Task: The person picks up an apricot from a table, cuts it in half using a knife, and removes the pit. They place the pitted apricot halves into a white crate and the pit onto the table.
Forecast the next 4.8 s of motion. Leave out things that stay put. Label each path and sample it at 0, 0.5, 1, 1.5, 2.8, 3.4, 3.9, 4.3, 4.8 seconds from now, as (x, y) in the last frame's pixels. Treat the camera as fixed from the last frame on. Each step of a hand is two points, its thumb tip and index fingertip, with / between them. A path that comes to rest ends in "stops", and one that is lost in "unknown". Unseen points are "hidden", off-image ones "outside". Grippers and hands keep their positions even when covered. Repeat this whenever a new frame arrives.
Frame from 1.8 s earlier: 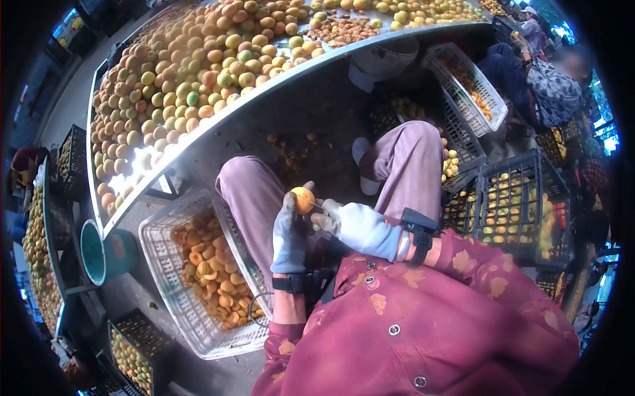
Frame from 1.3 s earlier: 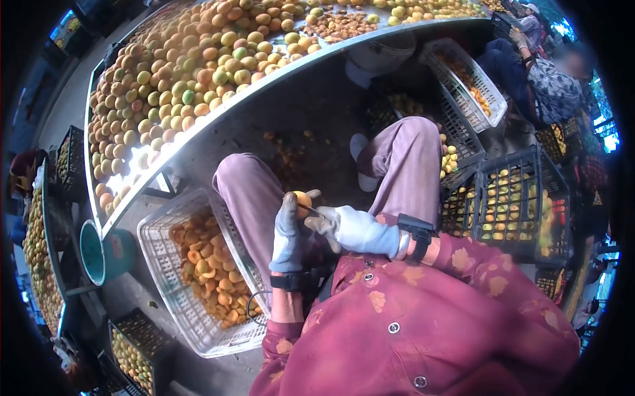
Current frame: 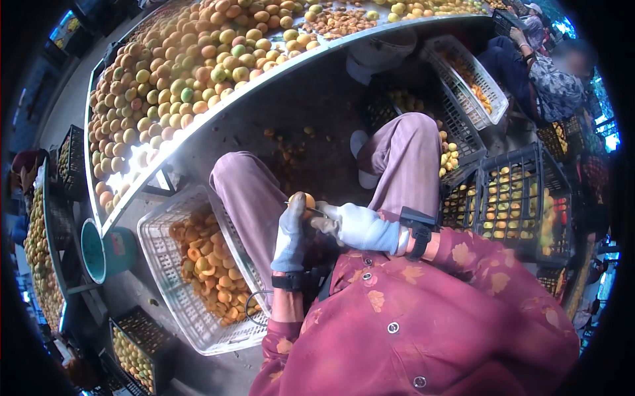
red-handled curved knife: (316, 211) (333, 220) (326, 195) (347, 186) (308, 173) (319, 225) (336, 203) (339, 220) (335, 222)
orange apricot: (306, 203) (313, 213) (325, 213) (337, 221) (283, 238) (287, 235) (295, 236) (299, 232) (298, 231)
left hand: (294, 195)/(313, 201) (313, 213)/(325, 201) (331, 225)/(326, 220) (340, 234)/(327, 218) (259, 228)/(288, 218) (260, 223)/(287, 219) (269, 221)/(295, 218) (279, 220)/(300, 218) (279, 221)/(295, 211)
right hand: (313, 219)/(323, 215) (336, 234)/(345, 238) (317, 223)/(333, 216) (349, 191)/(340, 211) (280, 167)/(257, 153) (295, 235)/(306, 226) (307, 213)/(319, 219) (315, 223)/(320, 219) (313, 226)/(319, 223)

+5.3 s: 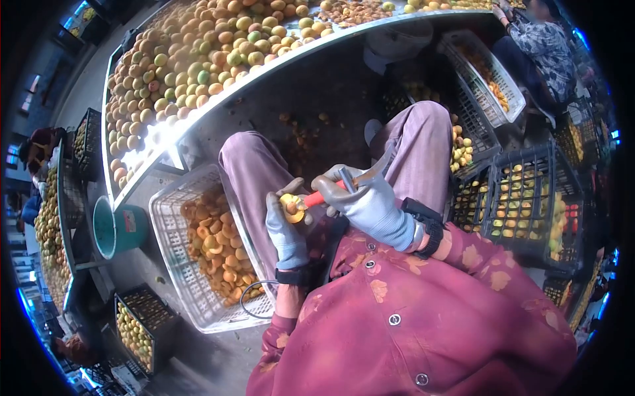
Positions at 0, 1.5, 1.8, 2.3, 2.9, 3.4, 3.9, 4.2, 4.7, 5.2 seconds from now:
red-handled curved knife: (342, 185) (344, 187) (338, 184) (333, 193) (357, 153) (303, 197) (318, 161) (367, 103) (404, 71) (440, 109)
orange apricot: (292, 208) (285, 207) (285, 207) (285, 205) (288, 203) (304, 213) (316, 206) (212, 221) hidden hidden
left hand: (269, 193)/(296, 183) (263, 195)/(288, 184) (263, 194)/(288, 184) (264, 193)/(289, 181) (270, 191)/(295, 179) (278, 190)/(309, 192) (306, 191)/(316, 192) (195, 217)/(200, 204) (189, 227)/(192, 224) (160, 119)/(164, 110)
right hand: (324, 197)/(316, 184) (330, 174)/(320, 179) (333, 168)/(319, 182) (335, 176)/(320, 188) (327, 158)/(324, 160) (319, 213)/(300, 198) (307, 170)/(307, 188) (351, 81)/(341, 93) (398, 43)/(385, 46) (434, 87)/(414, 94)

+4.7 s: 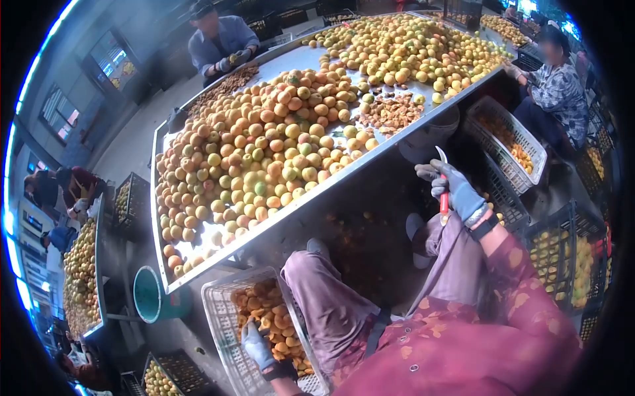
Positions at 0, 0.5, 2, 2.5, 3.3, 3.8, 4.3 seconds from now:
red-handled curved knife: (443, 188) (474, 226) (477, 225) (430, 262) (406, 292) (407, 296) (409, 298)
yellow apricot: hidden hidden (265, 146) (321, 221) (369, 295) (378, 298) (383, 296)
left hand: (251, 323)/(251, 319) (227, 234)/(230, 226) (268, 155)/(263, 131) (329, 237)/(312, 193) (385, 307)/(366, 266) (393, 307)/(379, 271) (392, 298)/(384, 274)
right hand: (437, 160)/(426, 164) (470, 207)/(453, 214) (472, 205)/(456, 215) (428, 275)/(417, 271) (414, 308)/(414, 294) (413, 312)/(419, 298) (411, 312)/(414, 301)

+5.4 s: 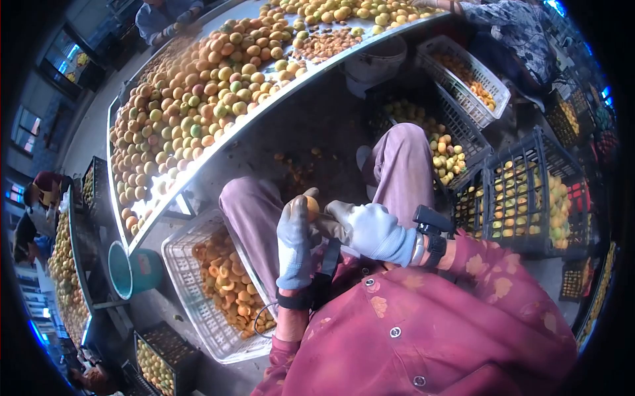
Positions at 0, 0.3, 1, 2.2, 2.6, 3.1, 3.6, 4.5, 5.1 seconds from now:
red-handled curved knife: (327, 216) (321, 219) (315, 196) (285, 218) (298, 221) (312, 204) (310, 196) (274, 211) (267, 174)
yellow apricot: (309, 208) (304, 212) (313, 229) (278, 246) (281, 248) (283, 248) (281, 245) (284, 245) (257, 231)
left hand: (300, 198)/(316, 199) (301, 209)/(315, 200) (329, 229)/(307, 209) (256, 236)/(275, 230) (261, 234)/(281, 232) (263, 231)/(284, 232) (264, 229)/(286, 229) (271, 223)/(288, 224) (238, 224)/(252, 214)
right hand: (325, 226)/(330, 207) (324, 230)/(320, 227) (307, 221)/(305, 221) (262, 230)/(261, 219) (274, 237)/(280, 228) (298, 198)/(293, 216) (292, 204)/(294, 207) (278, 230)/(283, 227) (266, 193)/(268, 191)

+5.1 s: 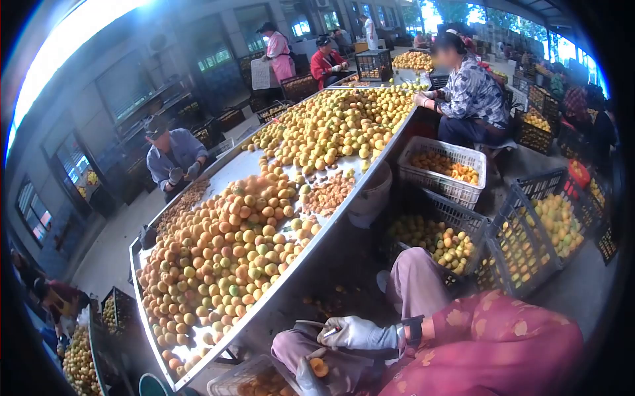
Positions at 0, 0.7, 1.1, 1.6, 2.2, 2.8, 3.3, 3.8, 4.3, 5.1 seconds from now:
red-handled curved knife: (319, 325) (393, 244) (407, 259) (411, 250) (417, 248) (418, 248) (408, 259) (370, 304) (365, 326) (368, 339)
red-blushed apricot: hidden hidden hidden hidden hidden (226, 250) (261, 282) (306, 321) (339, 343) (346, 341)
left hand: (302, 364)/(310, 355) outside (224, 346)/(228, 344) (222, 279)/(221, 275) (234, 248)/(230, 241) (229, 253)/(222, 241) (273, 285)/(255, 267) (316, 325)/(296, 303) (350, 352)/(334, 323) (341, 353)/(344, 322)
right hand: (323, 339)/(322, 336) (385, 250)/(380, 258) (398, 267)/(391, 270) (401, 257)/(396, 262) (409, 257)/(403, 260) (409, 258)/(402, 259) (402, 262)/(394, 268) (373, 310)/(368, 311) (373, 332)/(374, 324) (370, 349)/(376, 353)

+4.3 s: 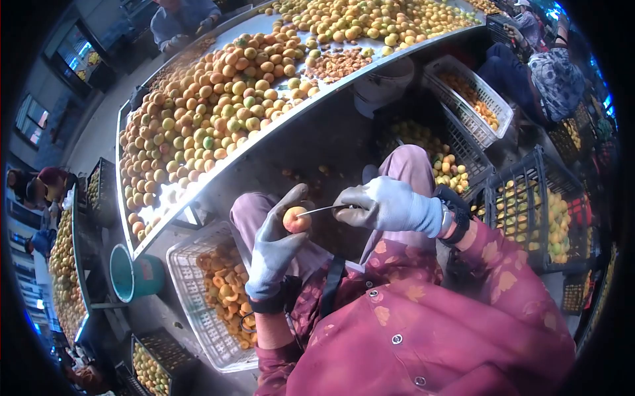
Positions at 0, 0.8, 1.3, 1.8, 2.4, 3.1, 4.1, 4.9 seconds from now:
red-handled curved knife: (332, 207) (332, 225) (333, 226) (331, 227) (330, 224) (330, 236) (328, 212) (267, 189)
red-blushed apricot: (297, 220) (305, 219) (310, 219) (310, 225) (303, 219) (316, 228) (328, 243) (296, 248)
left hand: (306, 236)/(298, 192) (293, 231)/(311, 196) (317, 228)/(319, 199) (326, 229)/(317, 203) (292, 220)/(315, 203) (303, 216)/(336, 224) (337, 244)/(318, 211) (292, 249)/(303, 225)
right hand: (340, 218)/(345, 209) (331, 239)/(336, 248) (331, 241)/(341, 246) (333, 244)/(343, 242) (332, 240)/(341, 233) (330, 248)/(339, 240) (322, 238)/(322, 235) (277, 230)/(277, 182)

